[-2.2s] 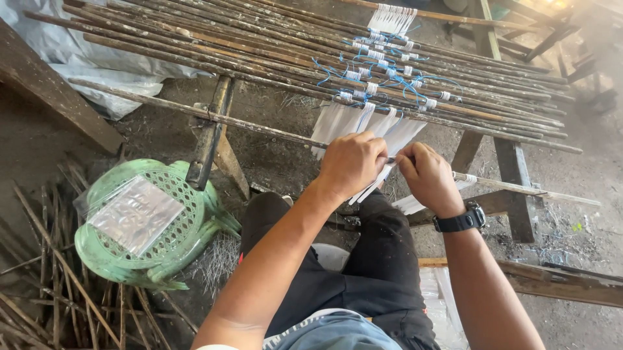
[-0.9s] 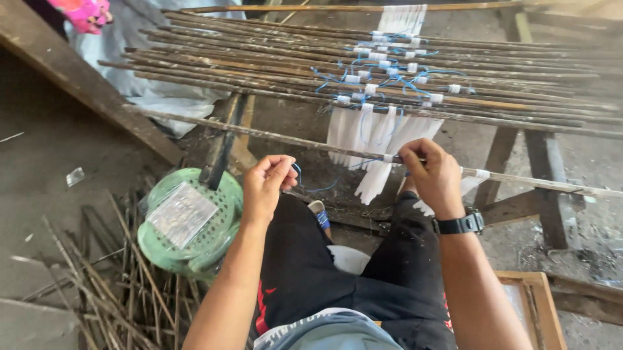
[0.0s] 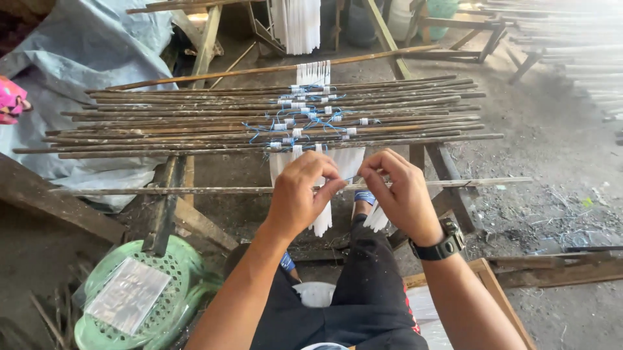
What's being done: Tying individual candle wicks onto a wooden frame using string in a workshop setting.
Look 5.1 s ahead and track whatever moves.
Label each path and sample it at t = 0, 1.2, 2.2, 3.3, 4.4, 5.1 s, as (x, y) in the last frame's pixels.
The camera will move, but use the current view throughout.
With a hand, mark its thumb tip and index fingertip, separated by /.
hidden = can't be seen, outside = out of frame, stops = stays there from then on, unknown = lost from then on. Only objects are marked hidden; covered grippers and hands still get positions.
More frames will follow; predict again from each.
piece of blue string: (349, 181) (335, 167) (331, 183) (325, 224) (355, 206) (337, 196)
left hand: (343, 177)/(335, 179) (336, 165)/(333, 168) (357, 174)/(353, 172) (333, 260)/(331, 262) (348, 205)/(349, 205) (335, 193)/(335, 205)
right hand: (361, 171)/(364, 175) (334, 176)/(335, 178) (357, 171)/(357, 168) (335, 241)/(328, 246) (357, 211)/(357, 218) (343, 199)/(340, 197)

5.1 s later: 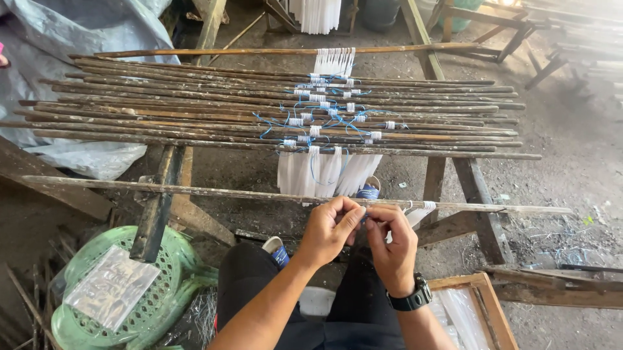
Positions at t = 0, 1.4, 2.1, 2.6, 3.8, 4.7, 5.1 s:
grey wax-spotted stick with hanging candles: (298, 198) (298, 198) (298, 198) (298, 198) (298, 198) (313, 172) (321, 152)
piece of blue string: (364, 214) (372, 219) (357, 196) (376, 194) (356, 199) (304, 163) (304, 163)
left hand: (363, 211)/(359, 222) (365, 226)/(368, 219) (369, 208)/(366, 213) (364, 207)/(362, 197) (350, 215)/(347, 212) (289, 112)/(277, 95) (283, 115)/(259, 85)
right hand: (370, 219)/(367, 215) (385, 219)/(380, 221) (359, 212)/(361, 203) (372, 193)/(371, 193) (377, 203)/(375, 195) (423, 169)/(417, 164) (399, 160)/(401, 161)

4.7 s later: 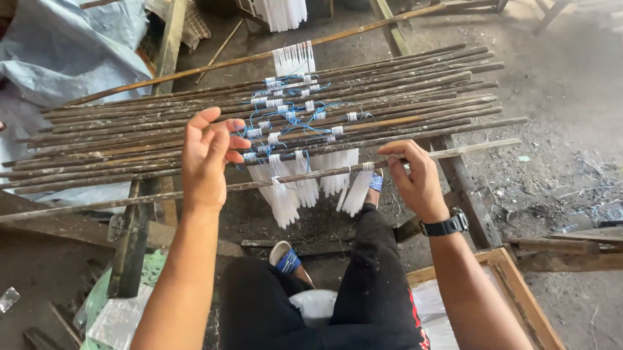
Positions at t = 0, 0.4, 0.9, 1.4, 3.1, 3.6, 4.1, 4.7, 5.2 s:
grey wax-spotted stick with hanging candles: (271, 183) (277, 157) (275, 156) (295, 153) (281, 162) (215, 200) stops
orange-brown stick with hanging candles: (253, 56) (253, 56) (253, 56) (253, 56) hidden (314, 203) (254, 200) (255, 203) (256, 206)
left hand: (222, 130)/(215, 114) (229, 131)/(204, 105) (203, 126)/(187, 103) (224, 150)/(244, 105) unknown
right hand: (388, 158)/(381, 154) (363, 153)/(368, 152) (362, 151)/(368, 152) (363, 153)/(367, 152) (360, 155)/(373, 145) (419, 198)/(410, 185) (333, 208)/(336, 194) (333, 207)/(341, 206) (341, 204)/(341, 208)

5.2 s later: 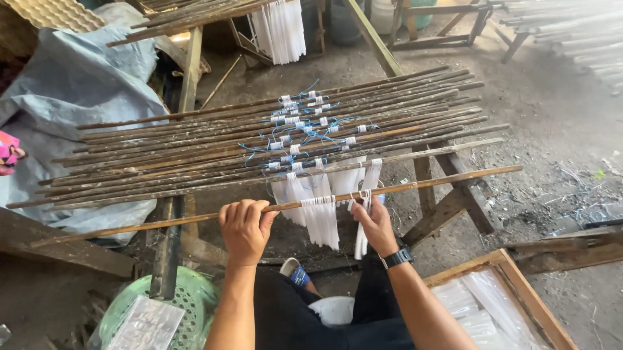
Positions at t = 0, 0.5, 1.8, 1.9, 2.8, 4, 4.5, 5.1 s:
orange-brown stick with hanging candles: (282, 207) (276, 212) (277, 208) (277, 209) (275, 208) (343, 176) (292, 201) (295, 210)
small bunch of white candles: (363, 228) (353, 236) (355, 222) (355, 220) (359, 220) (506, 178) outside (482, 249)
left hand: (278, 212)/(266, 205) (274, 216)/(263, 209) (278, 213)/(265, 207) (278, 213)/(266, 207) (277, 213)/(264, 206) (260, 208)/(248, 202) (254, 213)/(243, 208) (302, 184)/(298, 172)
right hand: (355, 205)/(355, 210) (375, 214)/(349, 206) (350, 208)/(374, 199) (345, 207)/(372, 199) (372, 198)/(377, 202) (513, 122)/(519, 133) outside (558, 220)/(553, 219)

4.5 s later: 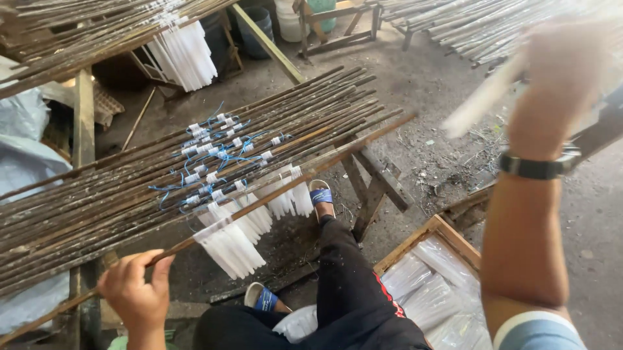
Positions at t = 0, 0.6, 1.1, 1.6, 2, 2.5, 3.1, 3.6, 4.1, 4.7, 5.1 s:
grey wax-spotted stick with hanging candles: (206, 209) (196, 209) (201, 197) (202, 198) (207, 201) (212, 201) (207, 200) (203, 198) (204, 178) (199, 163) (210, 176)
piece of blue string: hidden hidden hidden (192, 196) (195, 204) (198, 206) (191, 206) (189, 204) (194, 182) (186, 169) (202, 178)
small bunch of white candles: (484, 97) (383, 224) (420, 198) (421, 145) (425, 132) (436, 140) (447, 136) (429, 141) (347, 161) (309, 138) (299, 175)
left hand: (171, 256)/(160, 254) (223, 209)/(215, 199) (211, 202)/(205, 195) (193, 202)/(182, 196) (192, 210)/(186, 205) (194, 211)/(188, 206) (184, 211)/(179, 207) (184, 209)/(178, 205) (188, 187)/(181, 185) (185, 170)/(171, 171) (198, 180)/(188, 181)
right hand: (551, 51)/(553, 48) (424, 189)/(419, 189) (439, 169)/(442, 172) (443, 91)/(448, 93) (457, 78)/(463, 81) (467, 86)/(475, 90) (473, 85)/(481, 92) (463, 78)/(470, 82) (365, 105)/(371, 101) (304, 139)/(300, 130) (282, 164)/(283, 146)

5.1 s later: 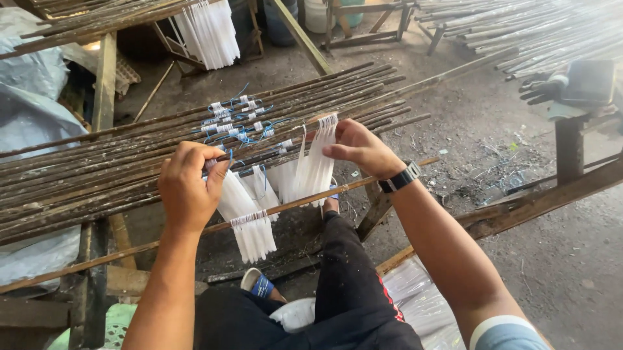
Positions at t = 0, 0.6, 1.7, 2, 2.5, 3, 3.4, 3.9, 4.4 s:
grey wax-spotted stick with hanging candles: (237, 155) (230, 190) (212, 196) stops
orange-brown stick with hanging candles: (219, 227) (219, 227) (219, 227) (219, 227) (219, 227) (219, 227) (219, 227) (202, 221) (210, 222)
piece of blue string: (231, 156) (237, 189) (206, 202) (197, 206) (197, 206) (197, 206) (197, 206) hidden hidden
small bunch of white candles: (321, 165) (318, 186) stops
left hand: (229, 157)/(218, 157) (234, 192)/(226, 190) (212, 346)/outside outside outside outside (68, 326)/(65, 331) (206, 223)/(184, 210) (205, 224)/(194, 216)
right hand: (317, 151)/(317, 133) (342, 185)/(342, 176) (341, 146)/(344, 144) unknown

